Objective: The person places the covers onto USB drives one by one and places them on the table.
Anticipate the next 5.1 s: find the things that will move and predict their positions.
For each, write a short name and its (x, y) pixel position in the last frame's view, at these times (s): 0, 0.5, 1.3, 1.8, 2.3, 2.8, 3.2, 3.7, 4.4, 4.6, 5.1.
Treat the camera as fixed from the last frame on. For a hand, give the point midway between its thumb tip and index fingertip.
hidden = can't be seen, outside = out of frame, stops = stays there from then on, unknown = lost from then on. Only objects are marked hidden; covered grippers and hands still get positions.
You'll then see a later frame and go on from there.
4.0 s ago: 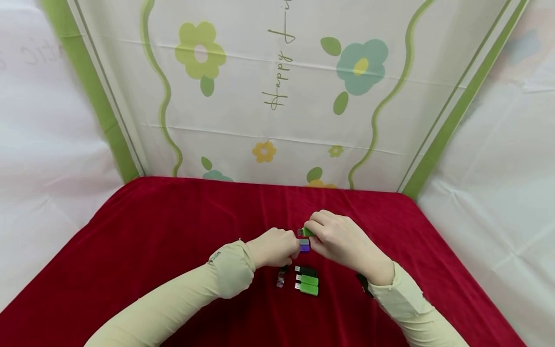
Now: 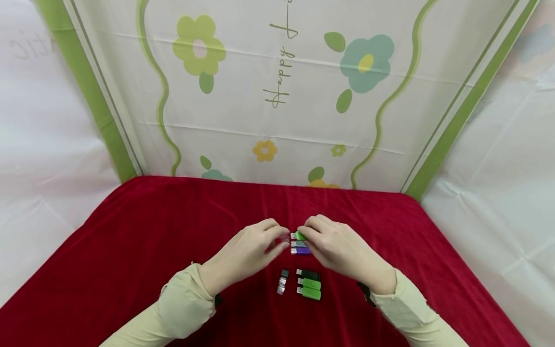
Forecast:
right hand: (305, 240) (302, 244) (302, 243) (302, 243) (302, 242) (302, 242) (303, 243) (302, 242) (301, 245) stops

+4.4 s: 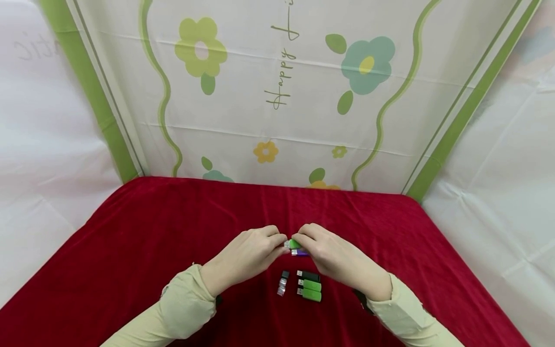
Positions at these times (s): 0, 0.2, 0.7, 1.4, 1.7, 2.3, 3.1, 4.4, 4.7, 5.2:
green USB drive: (294, 245) (295, 246) (296, 243) (300, 254) stops
clear USB cap: (286, 245) (287, 246) (287, 243) (294, 256) stops
left hand: (285, 252) (285, 253) (285, 250) (277, 255) (277, 257) (277, 257) (277, 260) stops
right hand: (301, 246) (299, 251) (299, 249) (309, 259) (310, 259) (309, 258) (316, 276) stops

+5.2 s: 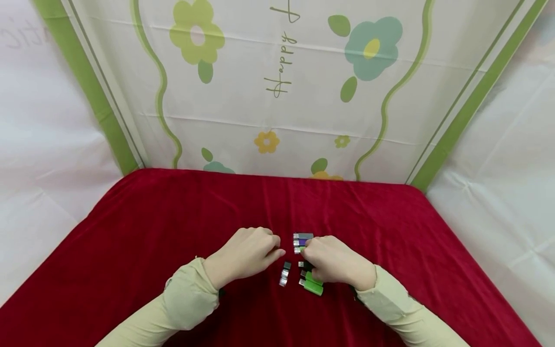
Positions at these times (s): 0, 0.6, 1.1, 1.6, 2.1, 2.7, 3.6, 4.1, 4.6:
black USB drive: (307, 266) (310, 252) (317, 241) (317, 241) (317, 241) (317, 242) (320, 239) (321, 238) hidden
black USB cap: (287, 265) (287, 265) (287, 265) (287, 265) (289, 266) (288, 265) (280, 233) (282, 234) hidden
left hand: (276, 257) (277, 256) (280, 263) (286, 268) (284, 272) (284, 269) (279, 241) (280, 240) unknown
right hand: (319, 268) (321, 258) (323, 248) (322, 247) (323, 248) (322, 248) (326, 245) (328, 244) unknown

